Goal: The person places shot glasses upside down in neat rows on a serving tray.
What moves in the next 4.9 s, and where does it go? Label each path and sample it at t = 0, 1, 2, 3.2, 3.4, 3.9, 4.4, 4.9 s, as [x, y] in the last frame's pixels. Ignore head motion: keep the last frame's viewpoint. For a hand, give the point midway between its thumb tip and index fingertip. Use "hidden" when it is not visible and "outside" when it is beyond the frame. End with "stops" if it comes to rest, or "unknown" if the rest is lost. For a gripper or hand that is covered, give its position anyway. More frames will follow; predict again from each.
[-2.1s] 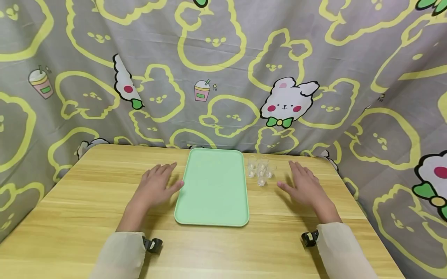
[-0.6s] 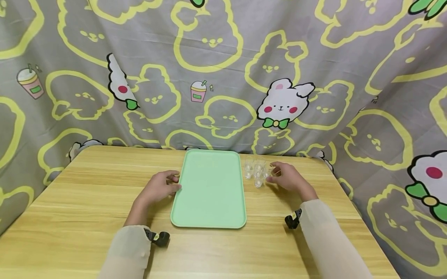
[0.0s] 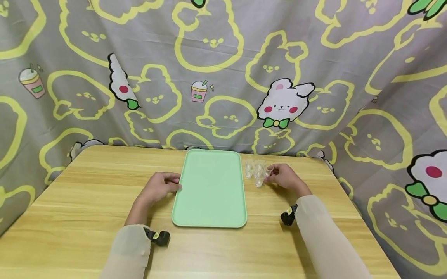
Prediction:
clear shot glass: [267, 171] [268, 172] [277, 162] [254, 145] [245, 145] [226, 150] [216, 153] [205, 157]
right hand: [267, 176] [267, 177] [277, 166] [254, 150] [246, 151] [228, 154] [217, 158] [207, 161]

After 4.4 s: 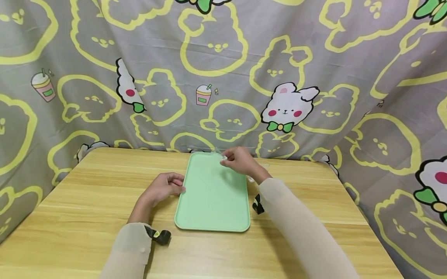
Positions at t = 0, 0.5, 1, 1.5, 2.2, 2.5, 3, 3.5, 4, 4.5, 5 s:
clear shot glass: [219, 156] [209, 160] [201, 162] [199, 165] stops
right hand: [220, 161] [211, 163] [202, 165] [199, 164] [197, 165] [197, 164] [209, 157] [231, 150] [255, 149] [272, 156] [273, 166]

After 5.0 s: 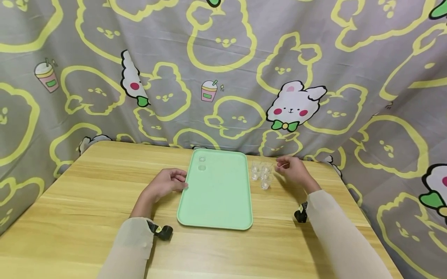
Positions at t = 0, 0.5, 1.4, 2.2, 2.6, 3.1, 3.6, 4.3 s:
clear shot glass: [266, 167] [266, 167] [268, 167] [274, 161] [280, 152] [275, 143] [262, 140] [239, 143]
right hand: [277, 165] [272, 169] [270, 169] [275, 165] [281, 157] [276, 147] [264, 144] [241, 146]

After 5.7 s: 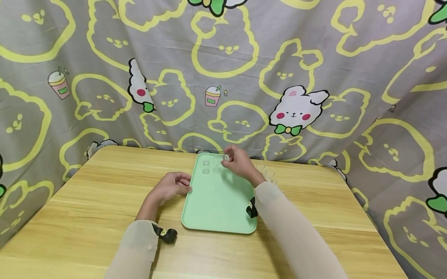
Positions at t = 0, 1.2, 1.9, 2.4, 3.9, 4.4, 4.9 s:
right hand: [223, 159] [215, 164] [215, 164] [215, 165] [243, 161] [263, 169] [275, 175]

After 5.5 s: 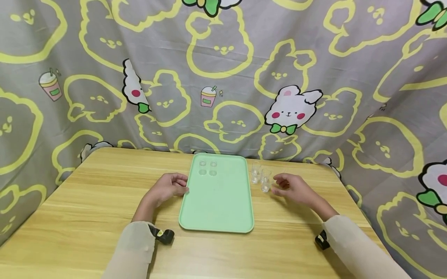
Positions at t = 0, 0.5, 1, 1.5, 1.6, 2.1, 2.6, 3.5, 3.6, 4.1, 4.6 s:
clear shot glass: [266, 184] [267, 185] [266, 183] [266, 184] [266, 184] [268, 183] [267, 174] [249, 156] [246, 154] [237, 153] [229, 156]
right hand: [274, 186] [269, 193] [266, 193] [267, 194] [267, 194] [268, 191] [268, 182] [252, 163] [250, 162] [240, 157] [232, 156]

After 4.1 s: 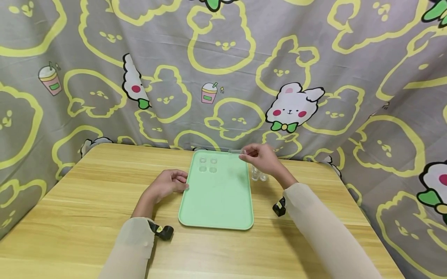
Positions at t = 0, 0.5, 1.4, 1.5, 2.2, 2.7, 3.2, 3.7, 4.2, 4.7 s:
clear shot glass: [237, 151] [230, 153] [225, 160] [225, 160] [223, 164] stops
right hand: [241, 155] [232, 154] [226, 156] [225, 157] [221, 161] [221, 162] [221, 163] [223, 162] [228, 157] [239, 157]

